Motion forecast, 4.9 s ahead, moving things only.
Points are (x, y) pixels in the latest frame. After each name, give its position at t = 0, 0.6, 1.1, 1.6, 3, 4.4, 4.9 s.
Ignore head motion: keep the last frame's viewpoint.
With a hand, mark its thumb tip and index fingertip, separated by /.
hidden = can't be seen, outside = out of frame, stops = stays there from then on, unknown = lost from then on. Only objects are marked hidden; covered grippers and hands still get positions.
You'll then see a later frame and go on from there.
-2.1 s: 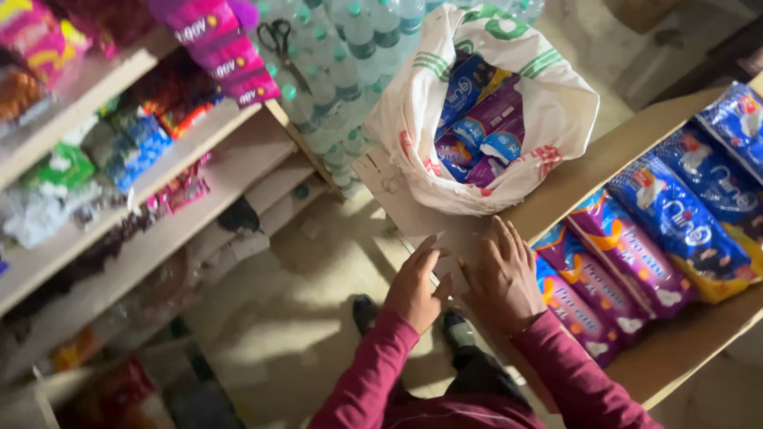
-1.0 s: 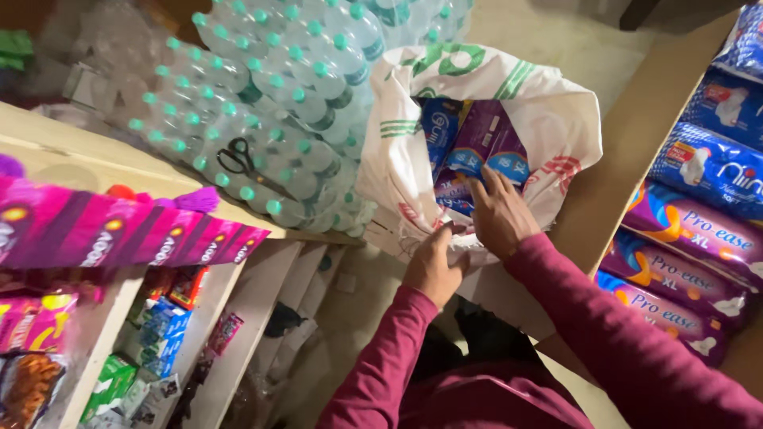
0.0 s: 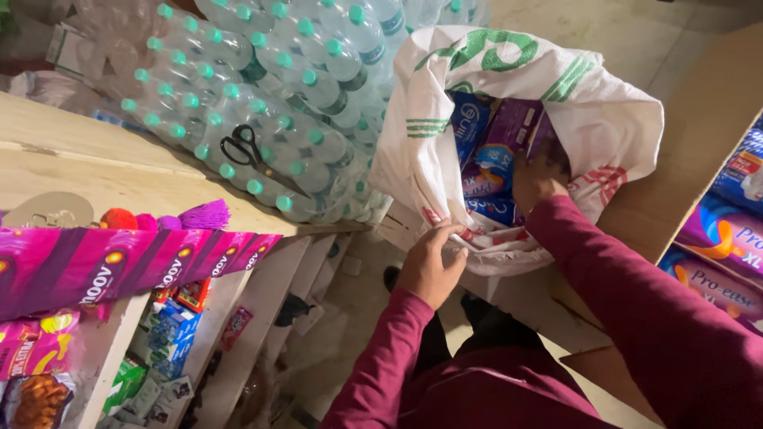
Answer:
purple Pro-ease XL pad pack: (546, 145) (515, 167) (511, 144) (524, 173) (486, 270) (507, 370) outside
left hand: (463, 251)/(459, 227) (469, 251)/(460, 225) (464, 258)/(460, 235) (459, 261)/(451, 236) (497, 239)/(473, 221) (431, 331)/(427, 311) (569, 367)/(554, 325)
right hand: (521, 165)/(521, 147) (470, 235)/(473, 211) (464, 181)/(507, 163) (527, 186)/(524, 161) (537, 214)/(514, 182) (609, 360)/(623, 332) outside/(641, 414)

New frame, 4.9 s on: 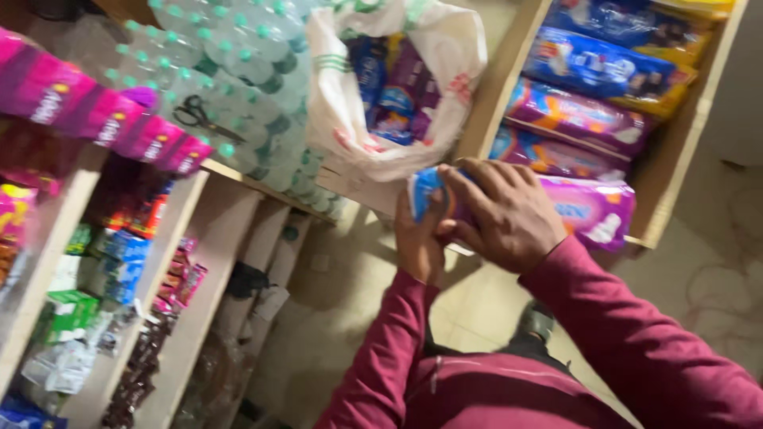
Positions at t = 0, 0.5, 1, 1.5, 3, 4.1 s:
purple Pro-ease XL pad pack: (531, 205) (571, 185) (592, 194) (583, 151) (547, 142) (558, 156)
left hand: (433, 195)/(428, 179) (485, 180)/(472, 169) (516, 170)/(518, 164) (589, 151)/(579, 139) (571, 190)/(561, 186) (575, 163)/(528, 157)
right hand: (445, 228)/(447, 167) (753, 183)/(704, 181) (679, 182)/(653, 163) (611, 193)/(620, 126) (552, 167)/(534, 110) (652, 129)/(642, 127)

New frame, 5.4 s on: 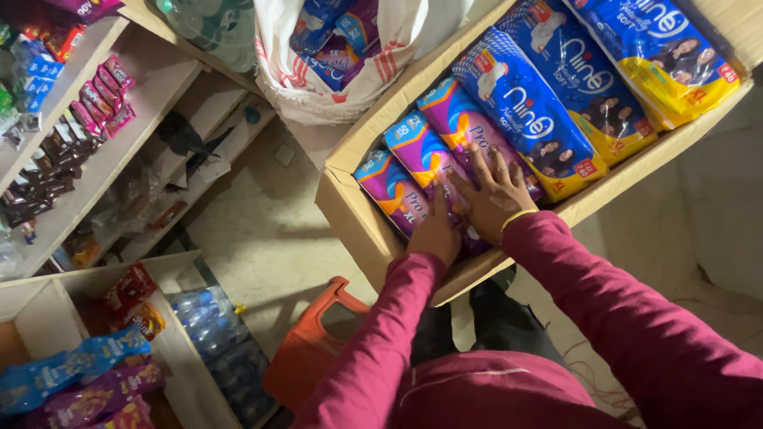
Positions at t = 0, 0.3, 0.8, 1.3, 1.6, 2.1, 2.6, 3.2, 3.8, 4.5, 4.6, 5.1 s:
left hand: (466, 224)/(434, 174) (460, 207)/(430, 165) (456, 206)/(440, 167) (419, 212)/(414, 187) (372, 222)/(363, 198) (301, 236)/(288, 209) (289, 195)/(279, 165) (265, 144)/(264, 119) (212, 111)/(218, 86) (263, 68)/(269, 43) (261, 70)/(267, 45) (246, 73)/(253, 52)
right hand: (460, 207)/(449, 169) (462, 204)/(471, 153) (460, 200)/(473, 148) (482, 205)/(482, 180) (428, 246)/(432, 222) (327, 246)/(333, 211) (307, 179)/(309, 155) (264, 128)/(275, 87) (204, 101)/(213, 70) (329, 63)/(332, 64) (343, 60)/(344, 62) (358, 53)/(355, 55)

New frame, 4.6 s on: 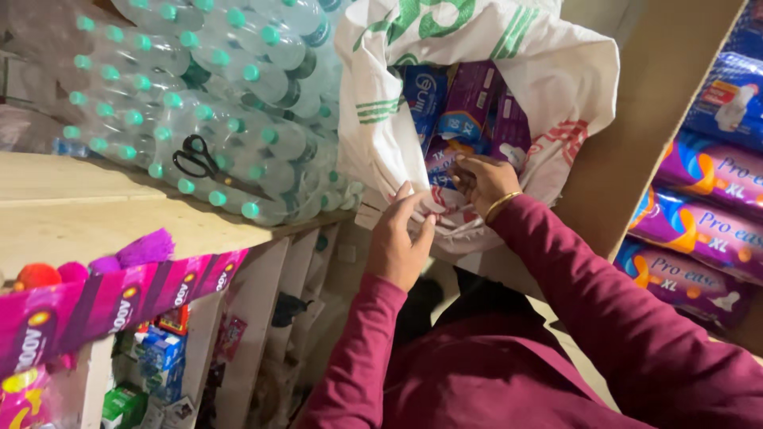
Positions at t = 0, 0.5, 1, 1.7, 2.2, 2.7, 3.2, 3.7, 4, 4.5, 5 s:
purple Pro-ease XL pad pack: (470, 101) (470, 101) (465, 119) (463, 153) (447, 138) (412, 175) (370, 297) (481, 354) (590, 329) outside outside
left hand: (432, 220)/(423, 191) (407, 229)/(402, 204) (416, 214)/(410, 191) (473, 165)/(470, 152) (460, 156)/(448, 136) (428, 187)/(409, 157) (430, 301)/(393, 252) (495, 404)/(439, 321) (592, 360)/(558, 299) outside outside
right hand: (460, 152)/(456, 153) (451, 135)/(444, 137) (458, 167)/(454, 170) (523, 256)/(514, 255) (557, 196)/(544, 165) (508, 214)/(500, 169) (364, 362)/(342, 287) (487, 297)/(496, 225) (606, 343)/(616, 308) outside outside

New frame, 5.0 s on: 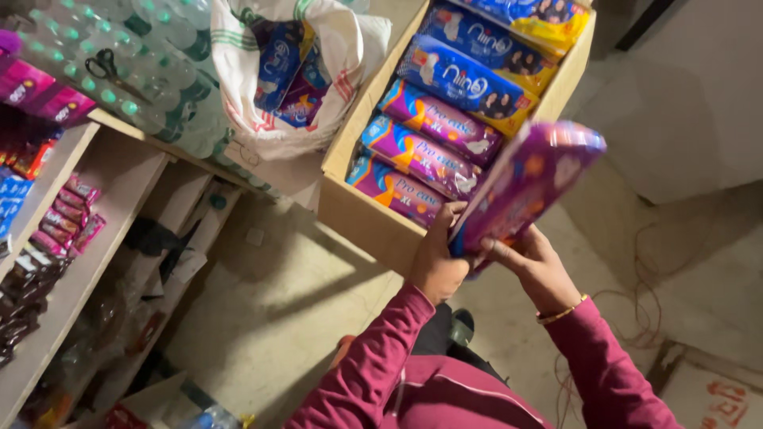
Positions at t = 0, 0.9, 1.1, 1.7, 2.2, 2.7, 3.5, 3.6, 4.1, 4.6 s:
purple Pro-ease XL pad pack: (521, 193) (437, 116) (445, 97) (520, 42) (423, 133) (408, 164) (399, 189) (399, 189) (399, 179) (392, 185)
left hand: (483, 254)/(470, 208) (468, 160)/(441, 132) (468, 147)/(440, 122) (376, 199)/(345, 207) (374, 190)/(344, 202) (420, 177)/(386, 184) (389, 193)/(352, 191) (390, 194)/(352, 190) (434, 207)/(395, 167) (442, 199)/(397, 179)
right hand: (492, 241)/(488, 218) (488, 149)/(481, 133) (483, 126)/(473, 113) (524, 69)/(502, 99) (436, 133)/(426, 133) (463, 152)/(451, 145) (482, 145)/(477, 145) stops

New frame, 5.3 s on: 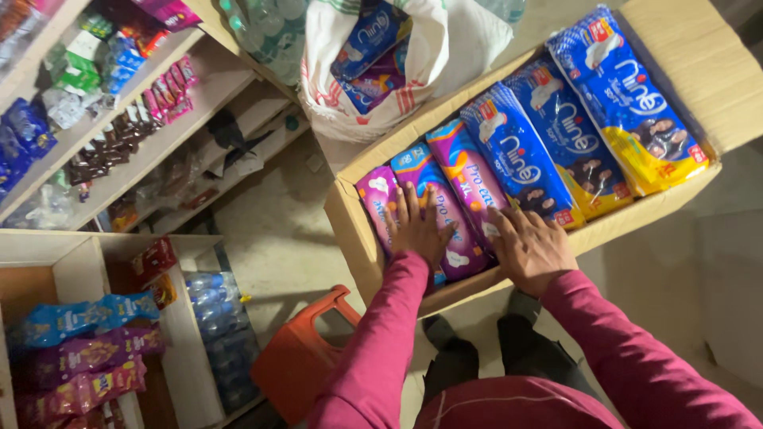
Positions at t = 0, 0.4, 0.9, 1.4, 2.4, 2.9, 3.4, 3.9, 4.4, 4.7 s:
blue and yellow Niine pad pack: (367, 39) (367, 39) (367, 39) (367, 39) (367, 39) (367, 39) (367, 39) (378, 32) (405, 60) (395, 78)
left hand: (457, 224)/(429, 187) (500, 203)/(483, 156) (483, 203)/(470, 160) (445, 226)/(420, 182) (376, 210)/(359, 173) (368, 186)/(363, 159) (382, 95)/(371, 57) (366, 55)/(357, 25) (407, 80)/(388, 73) (389, 96)/(394, 96)
right hand: (496, 240)/(493, 208) (497, 243)/(503, 220) (495, 241)/(497, 222) (511, 224)/(508, 214) (391, 200)/(399, 174) (368, 158)/(375, 133) (375, 163)/(382, 146) (374, 170)/(386, 152) stops

